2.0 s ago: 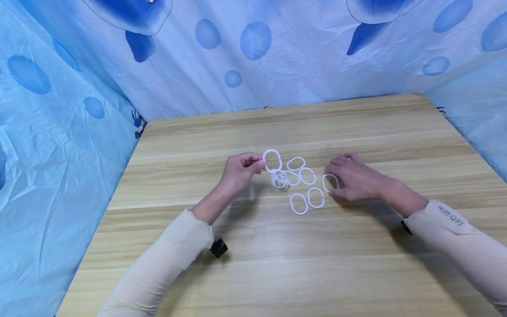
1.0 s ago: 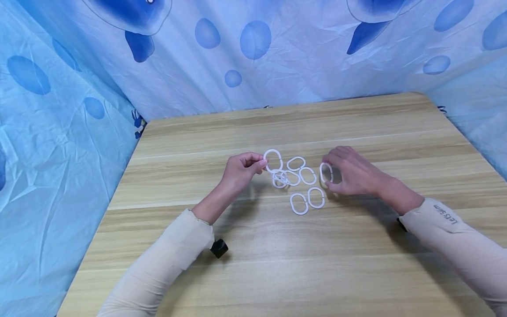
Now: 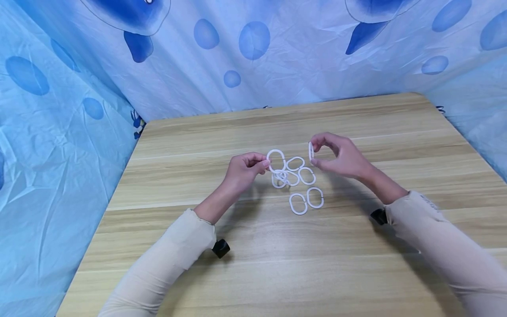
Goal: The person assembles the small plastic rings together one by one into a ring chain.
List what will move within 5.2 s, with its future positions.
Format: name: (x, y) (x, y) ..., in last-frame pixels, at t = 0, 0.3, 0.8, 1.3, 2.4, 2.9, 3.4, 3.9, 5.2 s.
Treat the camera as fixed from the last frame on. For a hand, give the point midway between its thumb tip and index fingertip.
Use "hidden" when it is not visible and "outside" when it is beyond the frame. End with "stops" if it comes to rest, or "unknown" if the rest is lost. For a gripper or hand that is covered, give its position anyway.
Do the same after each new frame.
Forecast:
white plastic ring: (311, 153) (303, 151) (292, 151) (287, 152) (286, 150) (288, 146) (282, 150) (279, 152) (271, 155)
left hand: (265, 162) (267, 162) (268, 162) (268, 162) (267, 161) (267, 158) (270, 162) (265, 151) (261, 156)
right hand: (308, 154) (300, 151) (289, 149) (285, 150) (285, 148) (284, 145) (279, 148) (276, 151) (294, 147)

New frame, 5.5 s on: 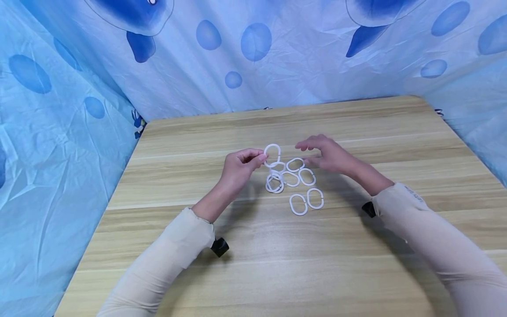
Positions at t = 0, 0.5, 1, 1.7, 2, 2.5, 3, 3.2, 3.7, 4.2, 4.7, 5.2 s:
white plastic ring: (295, 165) (295, 165) (294, 165) (299, 162) (302, 160) (303, 160) (305, 159) (304, 152) (301, 150) (294, 149) (289, 152) (287, 155)
right hand: (297, 154) (295, 157) (292, 162) (294, 164) (296, 162) (296, 164) (298, 163) (297, 154) (294, 152) (287, 150) (282, 154) (279, 156)

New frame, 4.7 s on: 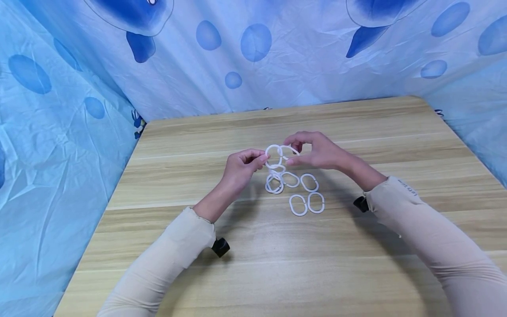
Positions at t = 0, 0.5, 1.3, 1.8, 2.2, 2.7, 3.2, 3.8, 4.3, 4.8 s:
white plastic ring: (273, 157) (275, 158) (274, 162) (275, 169) stops
white plastic ring: (289, 153) (286, 156) (284, 157) (280, 163) (277, 160) (273, 156) stops
right hand: (282, 154) (279, 157) (278, 158) (273, 165) (275, 159) (292, 159) (300, 170) (306, 184) stops

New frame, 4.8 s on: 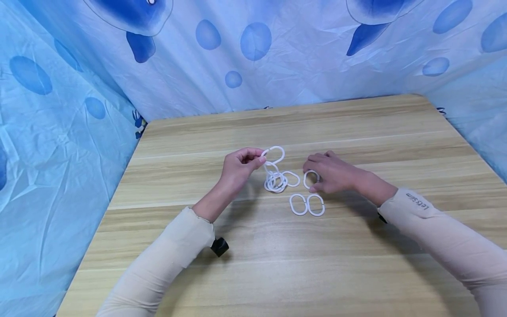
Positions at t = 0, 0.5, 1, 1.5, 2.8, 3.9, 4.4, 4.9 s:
white plastic ring: (273, 155) (273, 156) (274, 156) (275, 156) (278, 159) (275, 167) (274, 173) hidden
white plastic ring: (311, 180) (311, 179) (307, 167) (303, 157) (282, 145) (274, 158) (275, 164) (275, 166)
left hand: (260, 156) (259, 156) (260, 157) (262, 157) (266, 160) (264, 158) (268, 158) (270, 160)
right hand: (304, 183) (304, 180) (301, 167) (298, 158) (279, 144) (271, 158) (269, 161) (269, 165)

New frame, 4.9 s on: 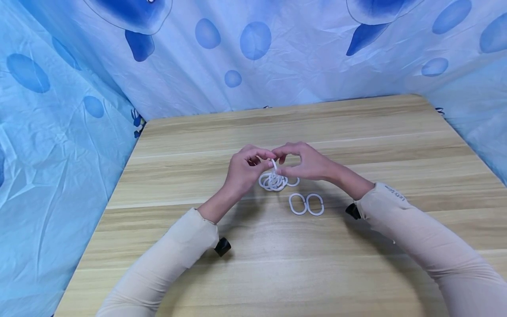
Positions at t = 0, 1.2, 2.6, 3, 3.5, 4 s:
white plastic ring: (275, 166) (267, 152) stops
white plastic ring: (314, 204) (314, 204) (313, 202) (312, 202) (311, 196) (305, 174)
left hand: (270, 160) (258, 157) stops
right hand: (269, 165) (301, 174) (307, 207) (306, 204) (304, 197) (299, 176)

